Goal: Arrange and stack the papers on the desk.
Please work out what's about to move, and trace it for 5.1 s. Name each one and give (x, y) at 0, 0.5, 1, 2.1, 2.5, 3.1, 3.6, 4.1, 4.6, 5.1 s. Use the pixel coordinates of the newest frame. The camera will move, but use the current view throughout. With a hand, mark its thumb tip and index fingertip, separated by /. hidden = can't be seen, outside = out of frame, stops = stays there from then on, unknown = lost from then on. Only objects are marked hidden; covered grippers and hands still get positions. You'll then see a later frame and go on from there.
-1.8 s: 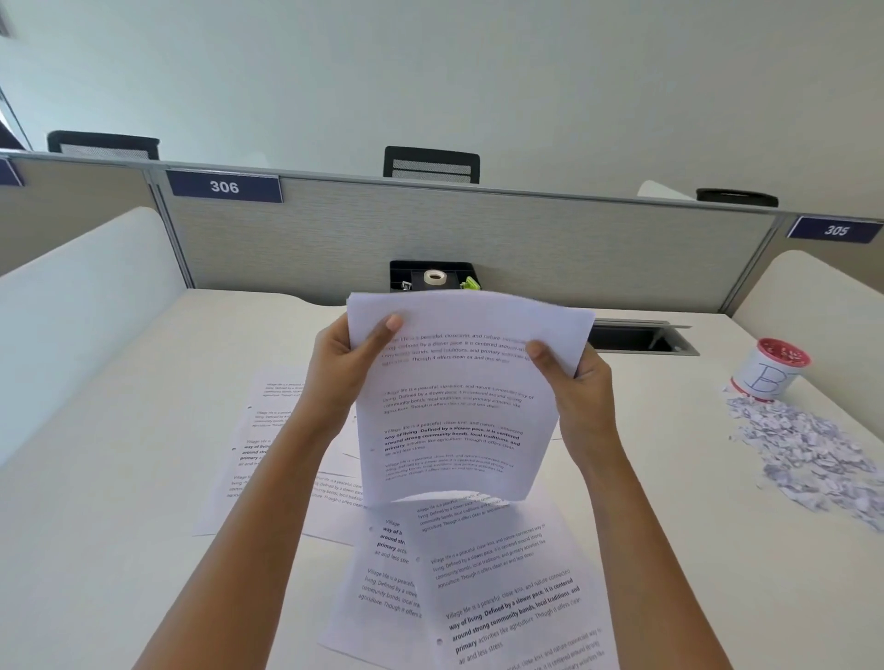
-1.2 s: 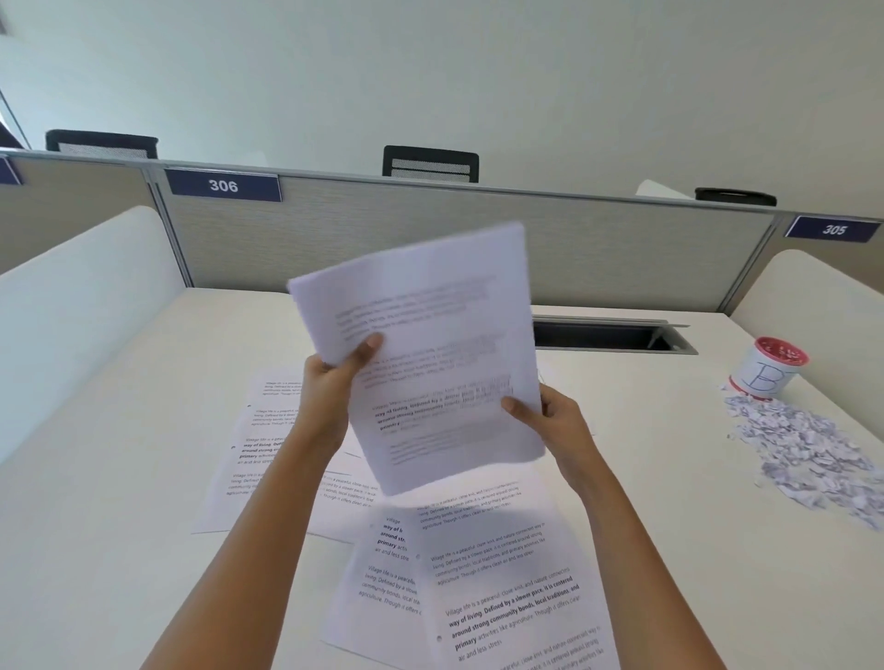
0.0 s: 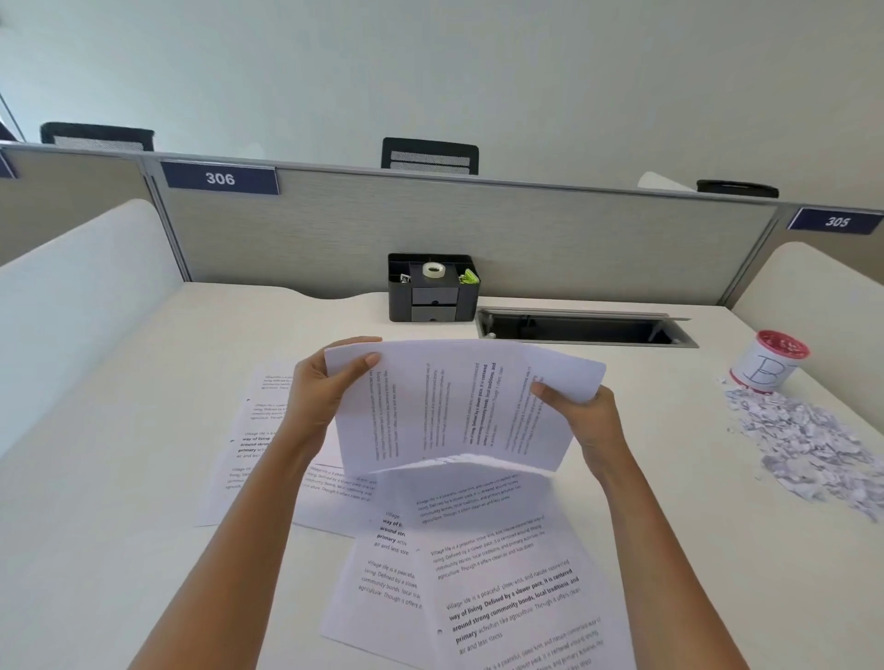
stack of printed papers: (459, 403) (466, 407) (410, 400) (406, 408) (407, 373) (410, 376) (409, 384) (420, 451) (429, 471) (435, 452)
pair of printed sheets: (483, 573) (483, 573) (483, 573) (506, 554) (488, 503) (453, 510) (463, 504) (558, 375) (437, 461) hidden
left hand: (375, 357)/(377, 346) (367, 366)/(341, 345) (374, 425)/(364, 405) (358, 432)/(358, 414) (359, 399)/(358, 381) (363, 399)/(362, 383) (362, 404)/(362, 387) (375, 452)/(380, 440) (373, 431)/(389, 447) (386, 452)/(388, 444)
right hand: (534, 385)/(543, 374) (538, 384)/(544, 383) (511, 414)/(488, 416) (525, 493)/(565, 469) (529, 442)/(538, 440) (498, 458)/(548, 459) (514, 466)/(542, 449) (605, 325)/(621, 323) (502, 427)/(516, 406) (487, 444)/(503, 429)

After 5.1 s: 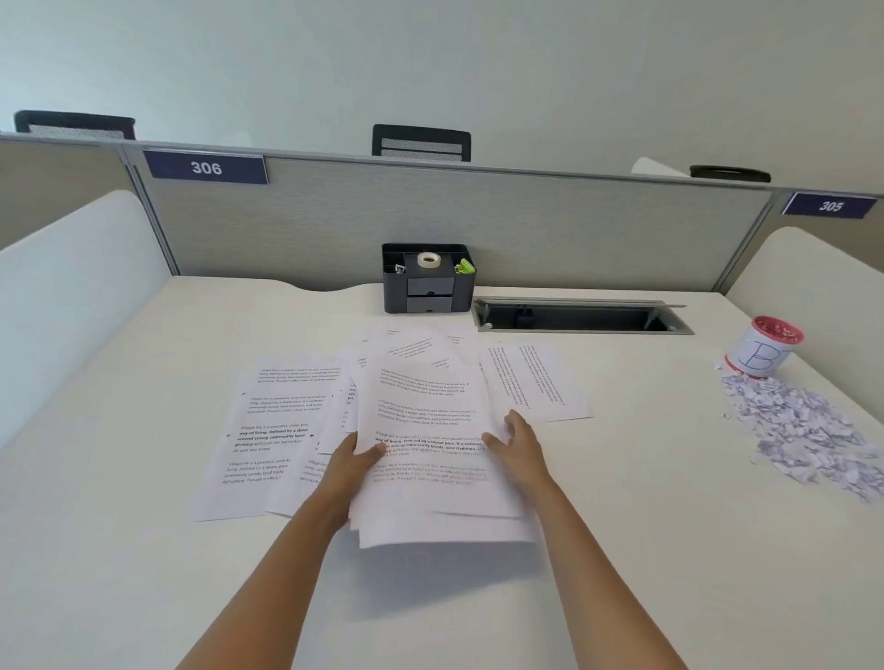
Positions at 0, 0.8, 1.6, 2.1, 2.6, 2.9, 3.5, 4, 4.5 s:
stack of printed papers: (435, 445) (433, 349) (410, 399) (437, 374) (440, 376) (440, 361) (429, 341) (421, 307) (450, 377)
left hand: (386, 445)/(387, 437) (383, 372)/(375, 349) (368, 309)/(371, 297) (384, 261)/(394, 271) (387, 313)/(388, 322) (400, 345)/(398, 341) (388, 331)/(389, 329) (379, 328)/(378, 318) (368, 358)/(354, 333)
right hand: (487, 435)/(503, 420) (481, 381)/(490, 363) (470, 340)/(480, 332) (522, 274)/(514, 277) (500, 315)/(503, 307) (481, 353)/(483, 347) (493, 371)/(493, 365) (491, 359)/(496, 339) (522, 373)/(527, 361)

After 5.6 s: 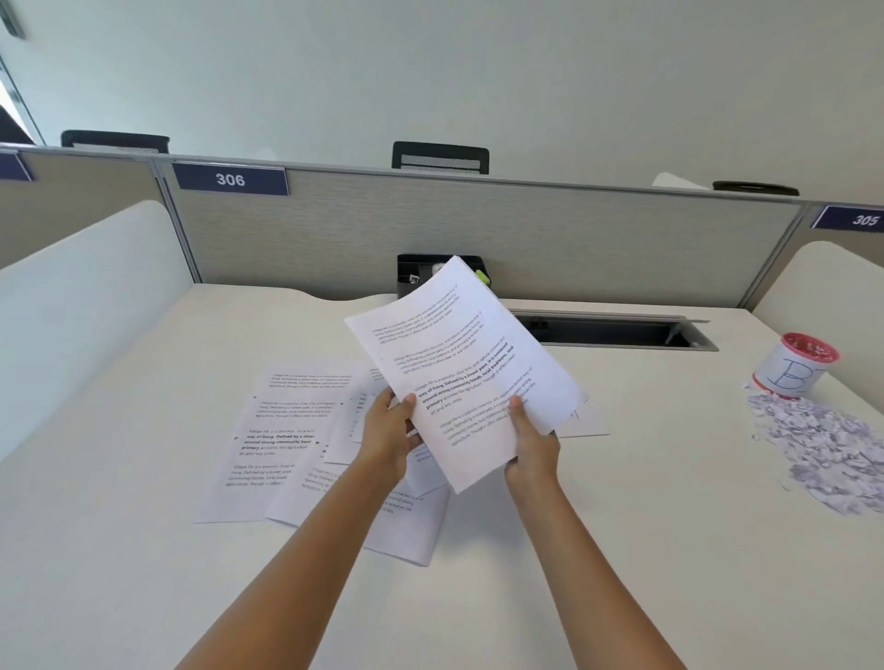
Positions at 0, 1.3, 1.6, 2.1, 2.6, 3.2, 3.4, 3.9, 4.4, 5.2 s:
stack of printed papers: (463, 373) (468, 424) (469, 426) (472, 425) (474, 427) (474, 429) (473, 440) (477, 440) (475, 440) (468, 445)
pair of printed sheets: (345, 483) (345, 483) (364, 481) (357, 469) (339, 366) (356, 268) (412, 309) (456, 456) (455, 457) (449, 462)
left hand: (412, 401)/(412, 387) (358, 439)/(307, 434) (362, 438)/(326, 440) (332, 435)/(323, 425) (265, 383)/(272, 369) (278, 310)/(273, 300) (339, 351)/(332, 342) (383, 434)/(376, 416) (418, 449)/(387, 447) (407, 463)/(368, 455)
right hand: (507, 400)/(516, 398) (512, 438)/(519, 424) (514, 438)/(520, 425) (517, 442)/(522, 430) (516, 441)/(524, 428) (516, 443)/(524, 430) (516, 443)/(523, 431) (516, 448)/(517, 438) stops

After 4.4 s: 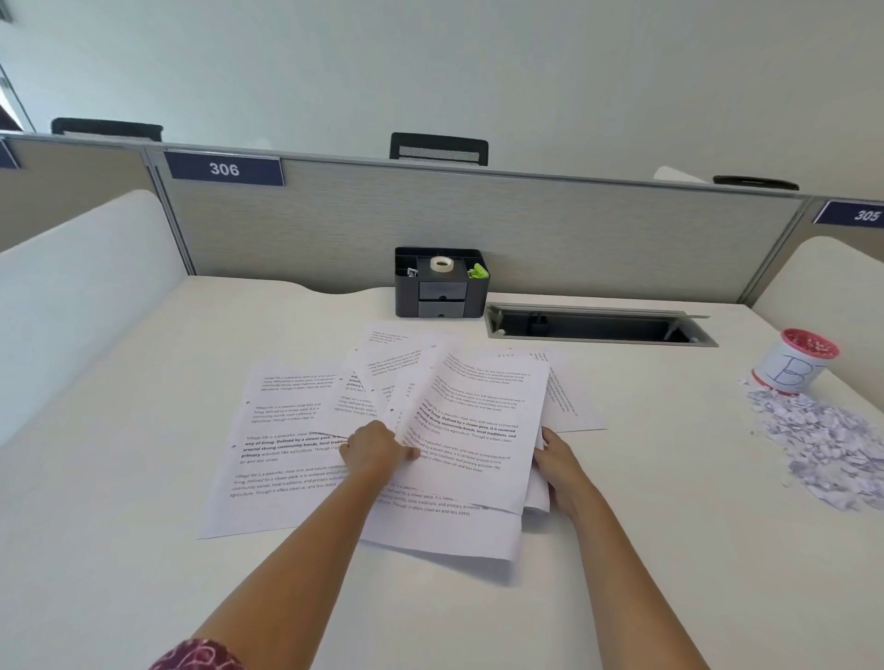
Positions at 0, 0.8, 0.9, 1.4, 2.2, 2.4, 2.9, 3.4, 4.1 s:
stack of printed papers: (472, 435) (465, 441) (465, 441) (465, 428) (471, 421) (470, 431) (484, 384) (488, 389) (482, 393)
pair of printed sheets: (453, 453) (447, 457) (452, 457) (457, 425) hidden hidden hidden hidden hidden
left hand: (415, 445)/(384, 443) (404, 459)/(365, 450) (406, 463)/(372, 455) (395, 402)/(389, 384) (422, 430)/(417, 432) (418, 439)/(416, 430) (436, 354)/(428, 337) (424, 270)/(433, 283) (413, 263)/(433, 291)
right hand: (515, 444)/(515, 433) (510, 444)/(513, 432) (511, 447)/(514, 433) (511, 440)/(511, 432) (512, 443)/(506, 442) (509, 447)/(510, 433) (533, 372)/(539, 357) (584, 297)/(578, 298) (599, 285)/(588, 282)

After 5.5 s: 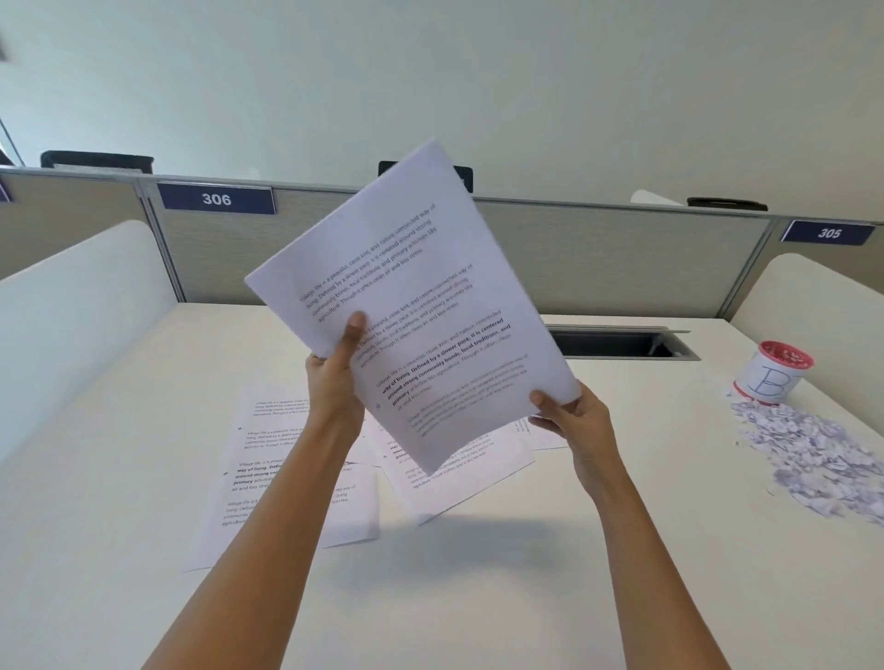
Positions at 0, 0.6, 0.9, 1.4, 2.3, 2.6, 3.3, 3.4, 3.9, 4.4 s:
stack of printed papers: (417, 311) (494, 351) (478, 399) (472, 416) (456, 393) (445, 393) (485, 412) stops
printed sheet: (353, 408) (353, 408) (353, 408) (353, 408) (353, 408) (353, 408) (353, 408) (353, 408) (355, 387) (313, 418)
left hand: (366, 319)/(364, 313) (383, 356)/(368, 328) (397, 376)/(387, 361) (388, 364)/(384, 354) (426, 423)/(413, 406) (401, 418)/(397, 398) (345, 444)/(317, 425) (350, 446)/(312, 427) (351, 442)/(320, 418) (280, 474)/(243, 434)
right hand: (533, 394)/(540, 376) (553, 389)/(564, 370) (546, 404)/(556, 392) (551, 388)/(562, 382) (519, 413)/(524, 410) (518, 427)/(517, 415) (527, 444)/(530, 429) stops

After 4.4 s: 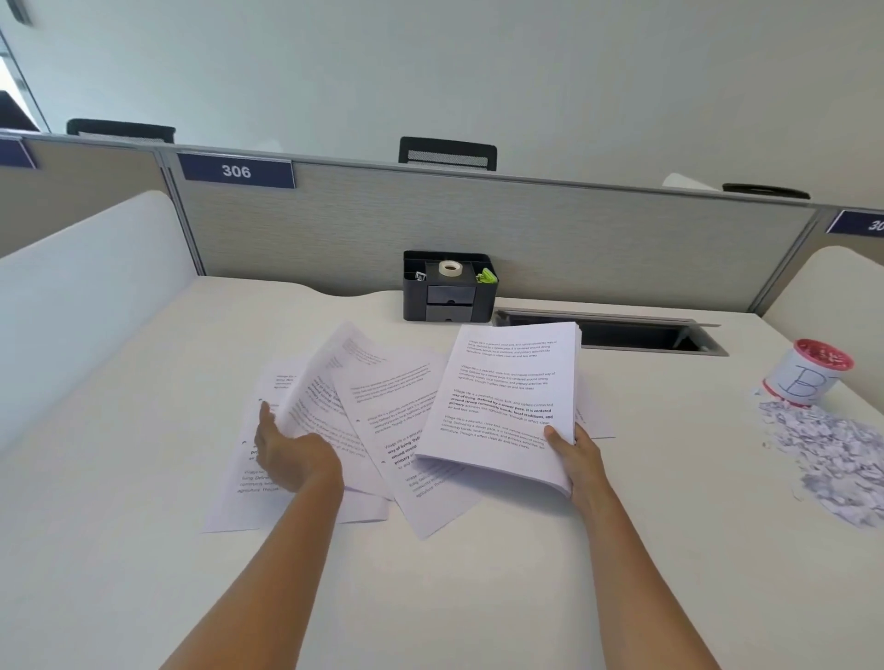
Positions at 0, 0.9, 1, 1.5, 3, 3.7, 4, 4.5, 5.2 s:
stack of printed papers: (504, 401) (502, 403) (503, 404) (503, 405) (485, 436) (483, 432) (484, 426) (507, 338) (495, 389)
printed sheet: (276, 463) (295, 452) (295, 448) (308, 433) (471, 501) hidden hidden hidden hidden
printed sheet: (331, 407) (330, 420) (328, 418) (336, 411) (485, 410) hidden hidden hidden hidden
left hand: (295, 452)/(259, 410) (303, 433)/(246, 439) (300, 437)/(259, 437) (292, 417)/(281, 411) (437, 427)/(410, 413) (426, 425)/(426, 435) (438, 438)/(437, 432) (441, 394)/(428, 366) (429, 279)/(436, 286)
right hand: (545, 430)/(549, 417) (545, 431)/(548, 418) (545, 431)/(548, 419) (543, 432)/(547, 419) (549, 419)/(523, 434) (527, 446)/(523, 438) (526, 445)/(519, 441) (536, 404)/(544, 384) (585, 321)/(581, 319)

